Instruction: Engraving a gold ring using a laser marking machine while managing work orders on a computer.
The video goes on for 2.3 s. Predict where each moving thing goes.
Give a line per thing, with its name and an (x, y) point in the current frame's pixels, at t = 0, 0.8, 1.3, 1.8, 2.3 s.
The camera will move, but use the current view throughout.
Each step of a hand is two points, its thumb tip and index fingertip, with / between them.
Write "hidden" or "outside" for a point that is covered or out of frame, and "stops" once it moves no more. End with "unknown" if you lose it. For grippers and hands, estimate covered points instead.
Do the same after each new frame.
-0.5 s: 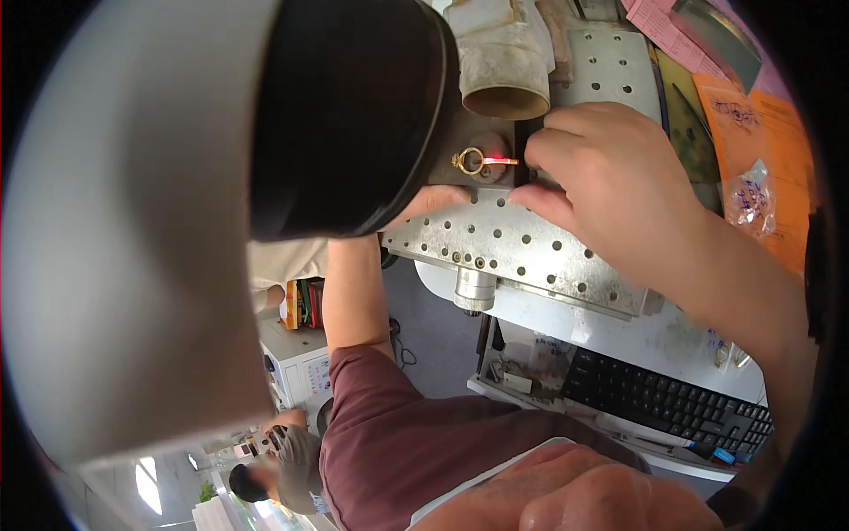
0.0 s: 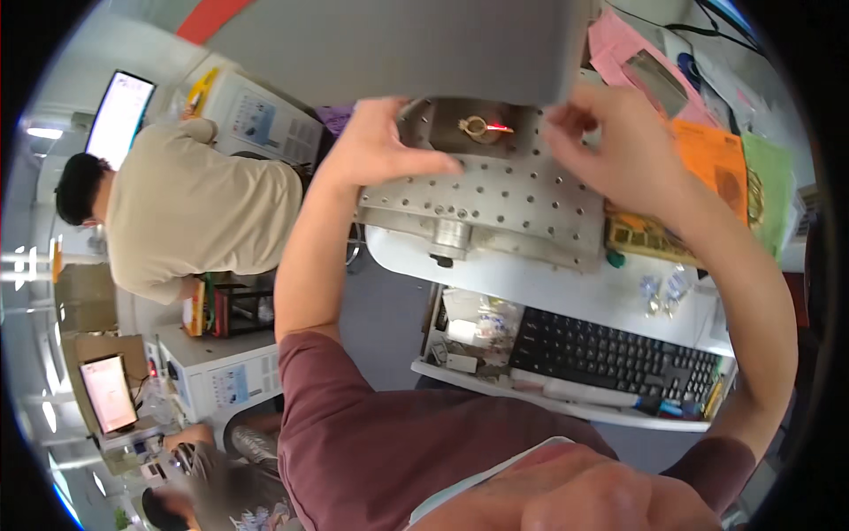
taped fume extraction hose nozzle: (488, 73) (479, 58) (461, 64) (531, 64) hidden
left hand: (452, 172)/(452, 84) (402, 138)/(418, 68) (375, 135)/(414, 71) (403, 121)/(415, 73) (392, 295)/(372, 257)
right hand: (550, 139)/(566, 131) (536, 103)/(545, 104) (524, 101)/(544, 107) (549, 102)/(577, 112) unknown

